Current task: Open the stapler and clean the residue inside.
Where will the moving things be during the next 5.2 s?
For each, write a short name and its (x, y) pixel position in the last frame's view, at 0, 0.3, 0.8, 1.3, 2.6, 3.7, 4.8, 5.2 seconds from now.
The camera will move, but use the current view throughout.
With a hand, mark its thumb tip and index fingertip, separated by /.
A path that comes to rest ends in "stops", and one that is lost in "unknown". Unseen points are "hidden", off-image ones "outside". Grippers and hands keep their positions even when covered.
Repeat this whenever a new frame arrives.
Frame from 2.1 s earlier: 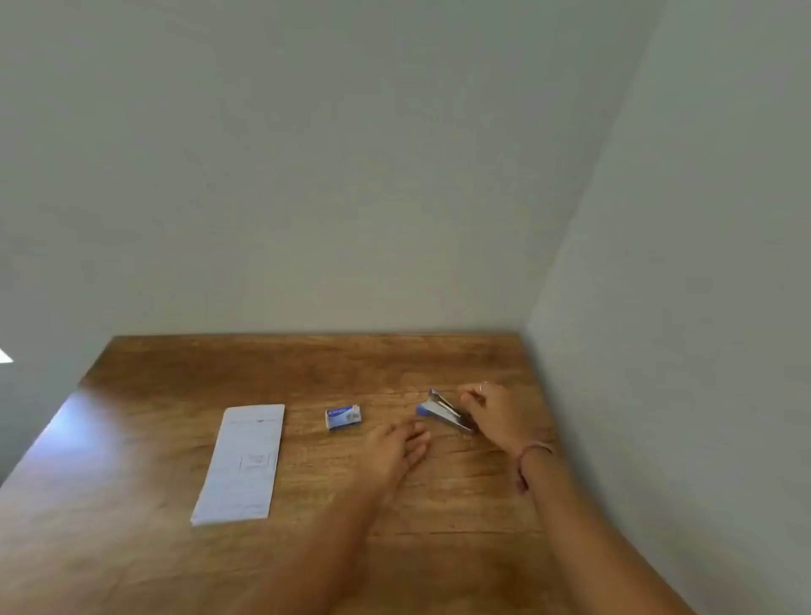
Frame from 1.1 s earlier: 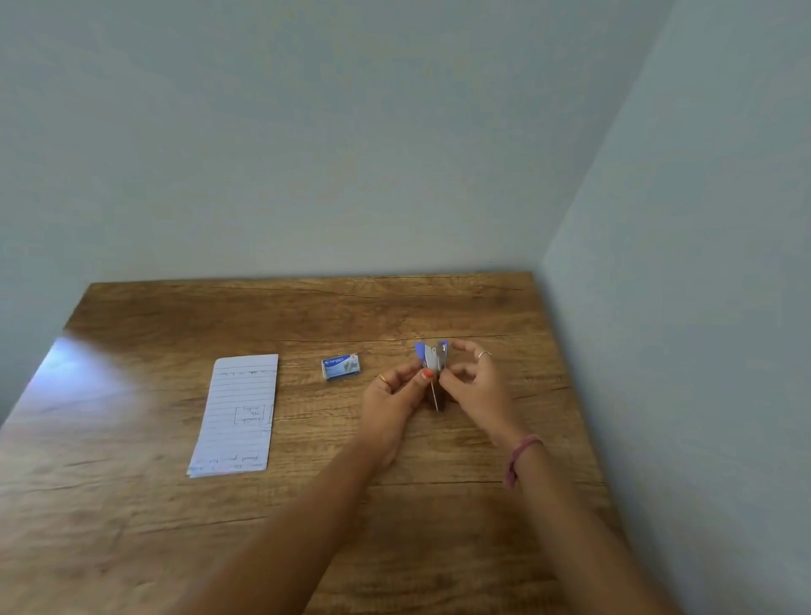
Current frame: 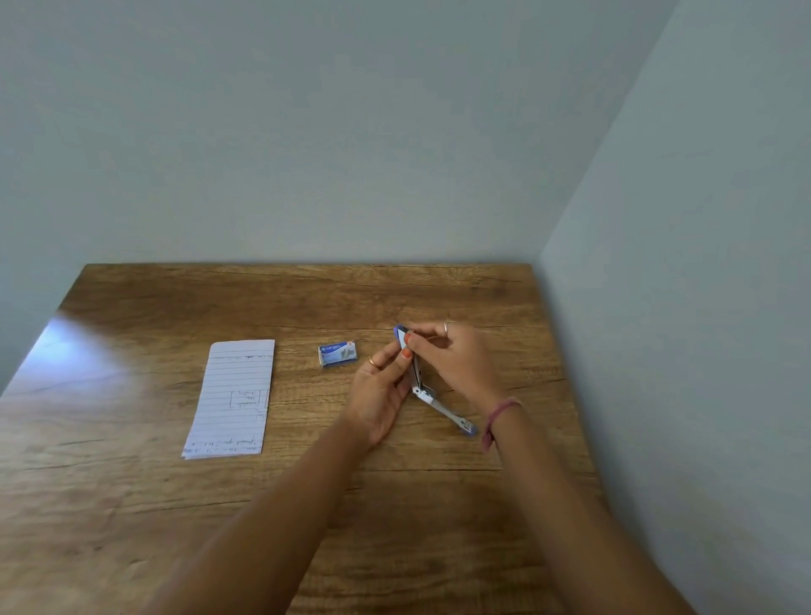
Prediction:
blue and silver stapler: (422, 391) (419, 395) (413, 383) (413, 378) (400, 391) (395, 396) (388, 390) (386, 382)
left hand: (411, 357)/(419, 340) (407, 353)/(417, 344) (405, 356)/(413, 345) (390, 347)/(395, 339) (368, 381)/(383, 380) (393, 385)/(409, 387) (389, 380)/(403, 381) (391, 371)/(408, 372)
right hand: (405, 334)/(403, 326) (402, 346)/(408, 338) (392, 350)/(404, 346) (451, 383)/(452, 367) (413, 352)/(400, 343) (411, 343)/(388, 340) (399, 370)/(374, 370) (381, 383)/(400, 353)

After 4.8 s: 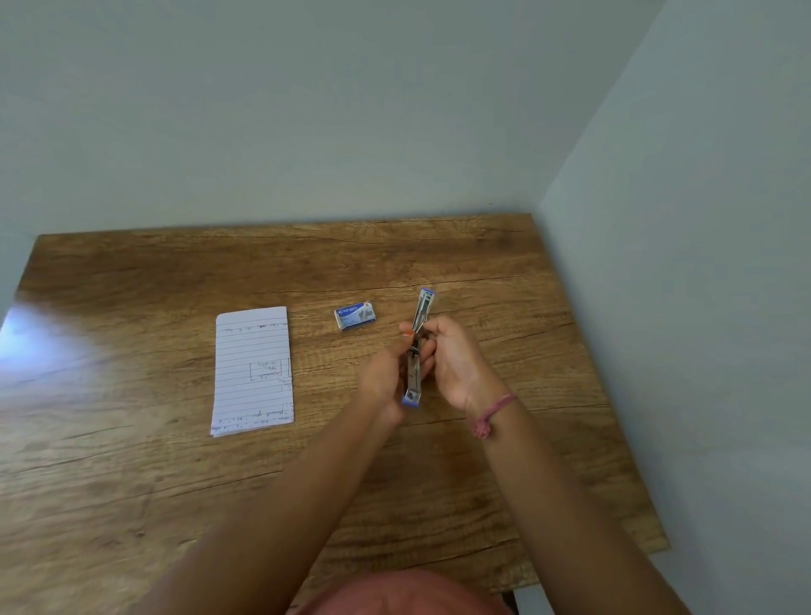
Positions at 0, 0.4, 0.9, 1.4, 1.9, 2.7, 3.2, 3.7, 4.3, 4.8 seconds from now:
right hand: (424, 326)/(396, 329) (412, 341)/(421, 310) (430, 338)/(441, 297) (449, 319)/(444, 286) (459, 312)/(450, 286) (476, 321)/(448, 286) (473, 322)/(450, 279) (475, 320)/(453, 279) (473, 322)/(460, 276) (474, 323)/(459, 274)

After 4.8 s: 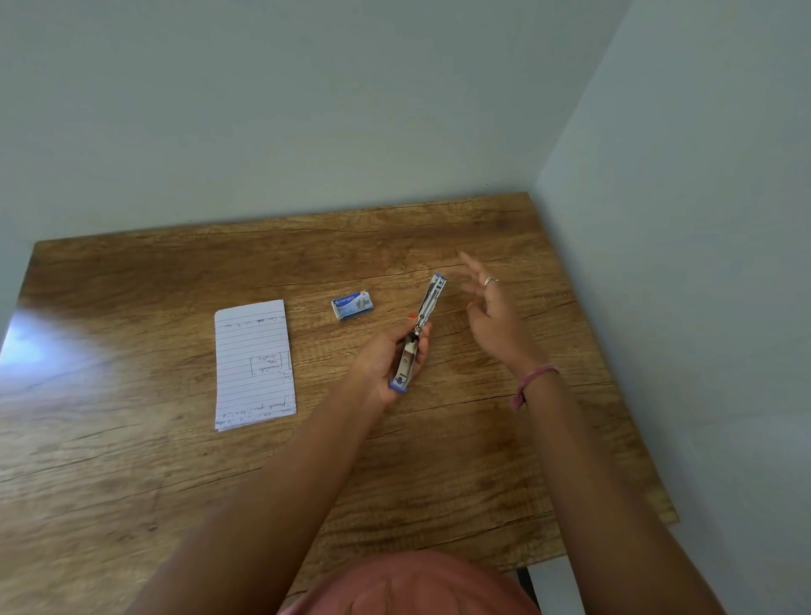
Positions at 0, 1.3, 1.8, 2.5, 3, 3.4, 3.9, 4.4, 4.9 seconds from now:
right hand: (473, 307)/(455, 257) (473, 309)/(454, 262) (479, 309)/(466, 255) (484, 305)/(460, 260) (481, 313)/(449, 274) (479, 312)/(464, 263) (476, 316)/(450, 272) stops

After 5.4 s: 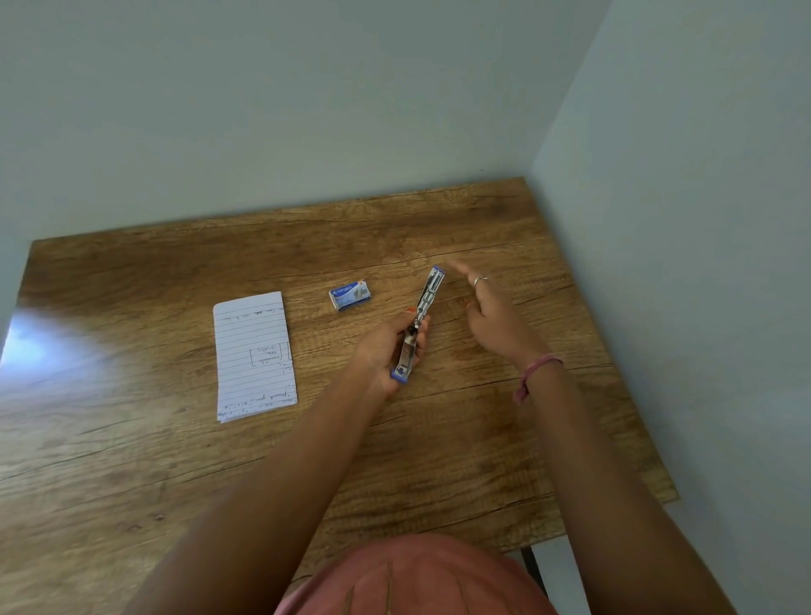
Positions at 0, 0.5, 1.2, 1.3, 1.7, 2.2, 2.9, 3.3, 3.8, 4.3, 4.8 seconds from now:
blue and silver stapler: (416, 326) (416, 325) (416, 326) (416, 325) (416, 326) (417, 326) (417, 328) (412, 308) (419, 321) (405, 309) (391, 312)
left hand: (418, 314)/(426, 315) (418, 315)/(426, 314) (419, 315)/(427, 314) (419, 315)/(427, 315) (420, 314)/(428, 315) (420, 315)/(428, 317) (416, 313)/(425, 319) (406, 304)/(408, 305) (406, 326)/(410, 310) (395, 311)/(397, 294) (394, 297)/(400, 296)
right hand: (473, 304)/(445, 261) (477, 306)/(443, 268) (477, 299)/(445, 266) (478, 296)/(452, 259) (476, 298)/(449, 262) (478, 298)/(459, 254) (469, 312)/(452, 271) (470, 318)/(458, 272) (473, 321)/(457, 276) (472, 320)/(458, 274) (446, 309)/(446, 274)

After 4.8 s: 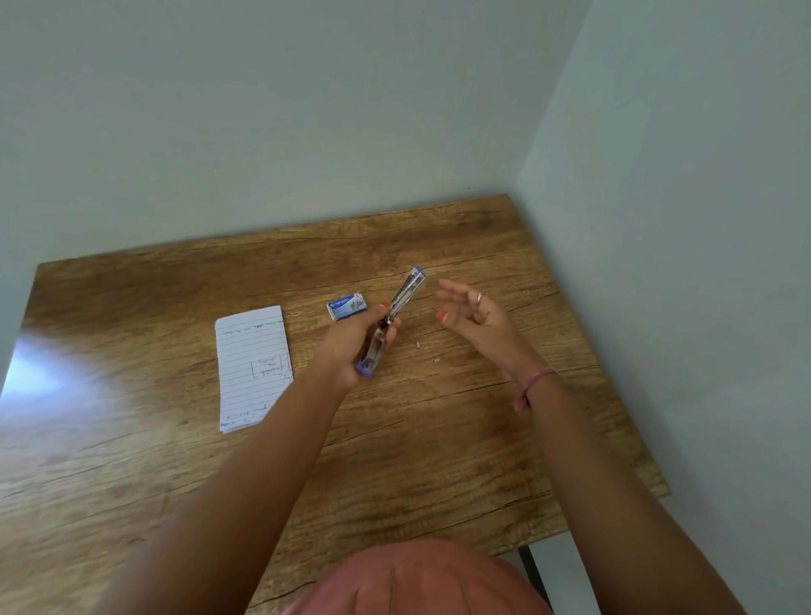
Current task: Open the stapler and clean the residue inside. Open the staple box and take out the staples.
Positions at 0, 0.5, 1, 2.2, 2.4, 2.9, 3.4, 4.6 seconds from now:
blue and silver stapler: (387, 321) (396, 322) (403, 324) (407, 280) stops
blue staple box sleeve: (347, 306) (347, 306) (347, 306) (347, 306) (347, 306) (346, 306) (353, 335) (362, 328)
left hand: (389, 306)/(395, 306) (399, 313)/(404, 314) (406, 313)/(417, 317) (378, 259)/(376, 251) (378, 256)/(371, 248) (351, 317)/(335, 290) (356, 345)/(340, 327) (335, 359)/(325, 335)
right hand: (439, 317)/(438, 284) (407, 330)/(424, 273) (438, 310)/(426, 278) (433, 305)/(444, 289) (431, 308)/(444, 288) (410, 309)/(407, 295) (354, 327)/(361, 314) (363, 314)/(364, 300)

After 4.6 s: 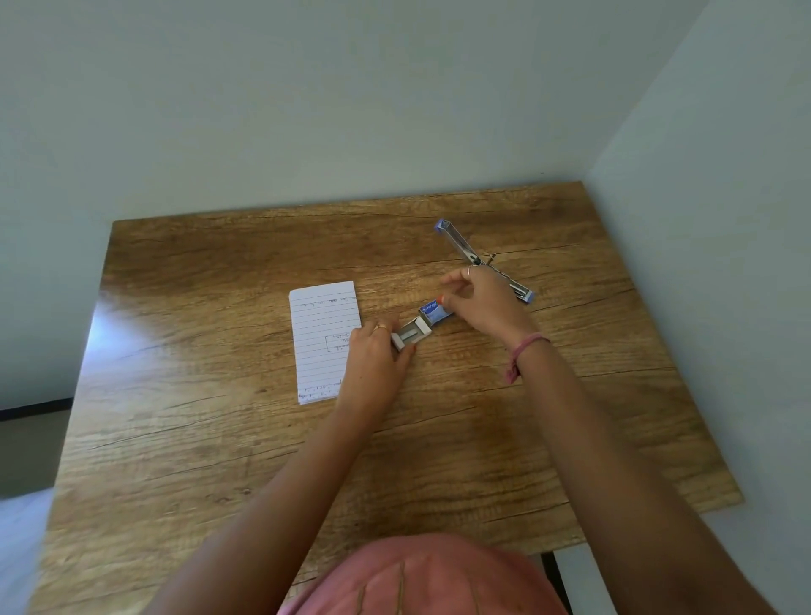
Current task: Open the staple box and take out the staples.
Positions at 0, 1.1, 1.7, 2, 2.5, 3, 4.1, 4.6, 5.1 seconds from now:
right hand: (439, 296)/(438, 282) (426, 327)/(423, 322) (481, 356)/(474, 350) (523, 352)/(518, 341) (514, 349)/(507, 342) (433, 322)/(431, 319) (499, 333)/(491, 322) (432, 318)/(425, 313) (465, 317)/(447, 286)

